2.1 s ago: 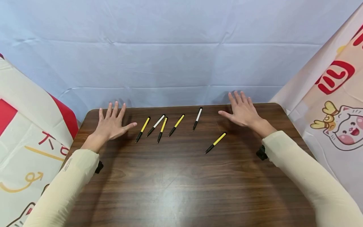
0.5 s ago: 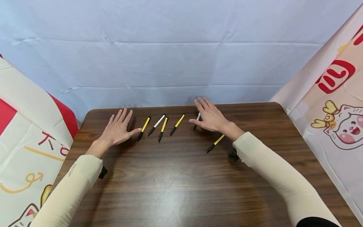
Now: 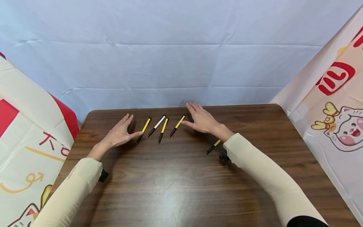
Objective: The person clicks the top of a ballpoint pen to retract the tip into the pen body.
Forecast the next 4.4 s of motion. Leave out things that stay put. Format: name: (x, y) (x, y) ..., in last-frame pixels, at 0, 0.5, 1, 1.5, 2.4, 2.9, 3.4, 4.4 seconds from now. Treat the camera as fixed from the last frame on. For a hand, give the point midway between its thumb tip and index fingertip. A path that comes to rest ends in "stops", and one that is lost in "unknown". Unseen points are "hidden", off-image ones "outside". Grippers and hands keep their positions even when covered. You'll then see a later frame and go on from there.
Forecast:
left hand: (141, 123) (143, 126) (144, 129) (145, 129) (145, 132) (146, 134) stops
right hand: (189, 113) (182, 112) (177, 112) (169, 113) (157, 114) (154, 116) (153, 117) (151, 117)

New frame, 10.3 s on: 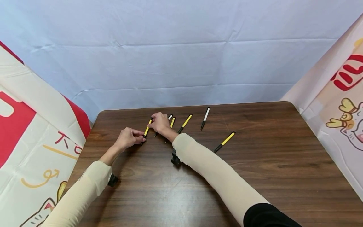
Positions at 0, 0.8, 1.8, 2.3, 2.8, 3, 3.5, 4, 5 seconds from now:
yellow and black ballpoint pen: (146, 131) (151, 121) stops
white and black ballpoint pen: (170, 117) (170, 117) (170, 117) (170, 117) (170, 117) (170, 117) (165, 124) stops
left hand: (149, 137) (149, 134) (155, 126) (158, 126) (162, 127) (162, 128) (165, 129) stops
right hand: (154, 121) (155, 117) (165, 113) (172, 111) (175, 112) (174, 113) (175, 115) (173, 113) (169, 112)

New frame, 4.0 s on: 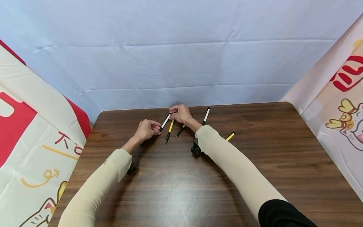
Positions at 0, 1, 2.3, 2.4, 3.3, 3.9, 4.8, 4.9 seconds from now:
right hand: (173, 114) (170, 112) (166, 111) (166, 111) (166, 111) (165, 113) stops

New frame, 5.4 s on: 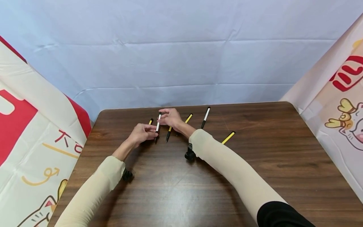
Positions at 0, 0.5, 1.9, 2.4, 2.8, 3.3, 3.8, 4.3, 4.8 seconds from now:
left hand: (162, 132) (161, 133) (160, 134) (160, 133) (161, 130) (165, 130) (168, 130) (171, 132) (172, 132)
right hand: (163, 116) (163, 118) (162, 119) (162, 119) (164, 117) (170, 115) (176, 114) (179, 115) (178, 116)

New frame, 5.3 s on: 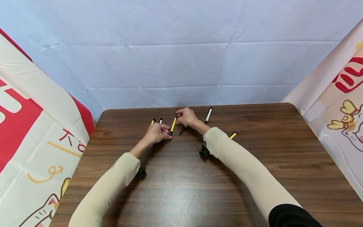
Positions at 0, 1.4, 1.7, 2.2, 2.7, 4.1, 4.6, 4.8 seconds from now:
right hand: (180, 117) (177, 118) (176, 118) (176, 115) (177, 113) (174, 113) stops

